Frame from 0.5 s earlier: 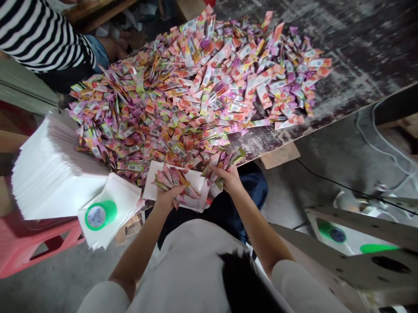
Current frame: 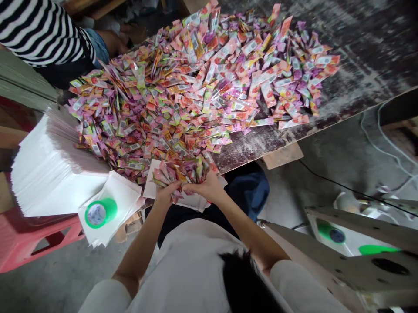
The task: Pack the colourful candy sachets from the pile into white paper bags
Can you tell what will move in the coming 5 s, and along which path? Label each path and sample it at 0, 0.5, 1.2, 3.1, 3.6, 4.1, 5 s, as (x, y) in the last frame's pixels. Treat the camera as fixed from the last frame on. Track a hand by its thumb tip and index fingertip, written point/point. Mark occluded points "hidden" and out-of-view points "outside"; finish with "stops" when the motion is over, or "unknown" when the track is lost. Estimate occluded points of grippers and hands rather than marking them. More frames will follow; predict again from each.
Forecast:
white paper bag: (176, 187) (176, 187) (176, 187) (176, 187) (176, 187) (170, 186) (170, 175)
large bunch of candy sachets: (185, 173) (192, 175) (191, 175) (199, 167) (184, 178) (193, 172) (206, 163)
left hand: (181, 181)/(177, 183) (184, 182)/(178, 177) (178, 183)/(178, 173) unknown
right hand: (182, 188)/(188, 163) (182, 182)/(197, 165) (182, 182)/(195, 166) (190, 175)/(202, 160) unknown

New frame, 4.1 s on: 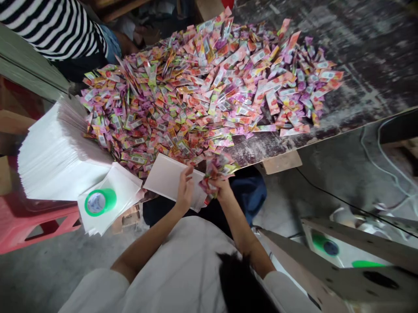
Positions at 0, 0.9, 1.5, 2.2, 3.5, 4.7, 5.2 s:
white paper bag: (171, 180) (171, 170) (170, 183) (165, 180) (159, 175) (161, 166) (173, 143)
large bunch of candy sachets: (195, 168) (207, 162) (200, 163) (195, 165) (198, 162) hidden hidden
left hand: (195, 182)/(193, 168) (194, 165)/(195, 160) (185, 170)/(188, 165) (185, 167)/(186, 162) (190, 157)/(191, 155) (198, 173)/(204, 168) (193, 179)/(181, 166)

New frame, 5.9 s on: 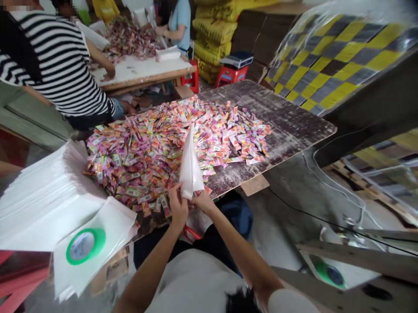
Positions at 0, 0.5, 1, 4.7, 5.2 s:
white paper bag: (190, 167) (187, 174) (176, 182) (220, 196) (232, 198)
left hand: (185, 196)/(181, 185) (186, 204)/(186, 206) (191, 201)/(187, 195) (233, 220)/(233, 228) (239, 215)/(242, 224)

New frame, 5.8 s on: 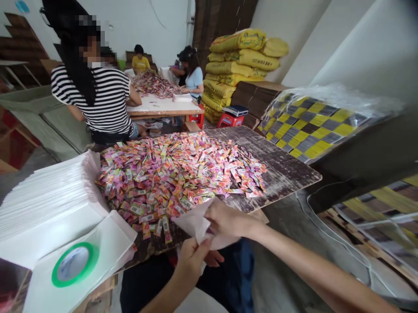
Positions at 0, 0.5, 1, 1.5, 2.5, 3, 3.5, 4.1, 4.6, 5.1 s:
white paper bag: (206, 226) (192, 221) (201, 244) (176, 215) (174, 212) (171, 211) (175, 223) (175, 242) (174, 237) (175, 127)
large bunch of candy sachets: hidden (188, 215) (195, 250) hidden hidden hidden hidden hidden hidden hidden
left hand: (210, 234)/(218, 253) (157, 216)/(160, 217) (192, 222)/(195, 219) (170, 206)/(169, 205) (165, 202)/(163, 193) (167, 202)/(167, 202) (166, 201)/(167, 199) (157, 229)/(168, 223) (170, 219)/(168, 216) (157, 206)/(157, 207)
right hand: (203, 224)/(199, 225) (199, 220)/(200, 228) (202, 206)/(212, 213) (185, 207)/(188, 206) (192, 174)/(193, 177) (210, 222)/(209, 211) (185, 198)/(186, 196) (196, 223)/(185, 220) (183, 219)/(183, 204) (183, 119)/(185, 122)

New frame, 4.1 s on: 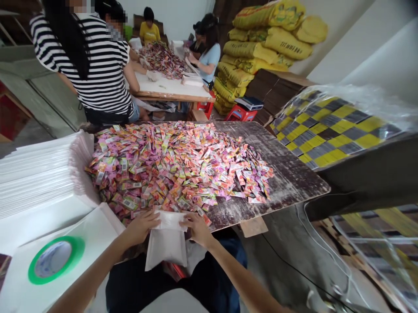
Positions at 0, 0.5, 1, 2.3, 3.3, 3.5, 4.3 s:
white paper bag: (167, 240) (167, 235) (181, 114) (159, 88) hidden hidden hidden
small handful of candy sachets: hidden hidden hidden hidden hidden (127, 189) (139, 192)
small handful of candy sachets: hidden hidden hidden hidden (195, 184) (201, 186) (184, 191)
left hand: (149, 227)/(161, 222) (164, 220)/(162, 215) (150, 205)/(151, 204) (155, 198)/(153, 202) unknown
right hand: (192, 225)/(180, 220) (178, 222)/(180, 204) (193, 106)/(195, 111) (183, 213)/(185, 213) (191, 187)/(192, 187) (195, 184)/(194, 184) (179, 194)/(182, 194)

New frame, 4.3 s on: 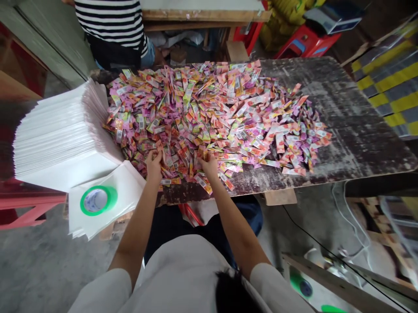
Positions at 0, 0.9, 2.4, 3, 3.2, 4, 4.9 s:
small handful of candy sachets: (155, 154) (158, 138) (163, 183) (175, 177) (174, 190) (182, 168) (164, 153)
small handful of candy sachets: (204, 155) hidden (210, 180) (215, 181) (221, 180) (240, 175) (230, 154)
left hand: (161, 148)/(157, 154) (165, 138)/(161, 140) (170, 188)/(159, 180) (177, 176)/(174, 176) (172, 192)/(175, 186) (191, 169)/(184, 168) (173, 156)/(165, 157)

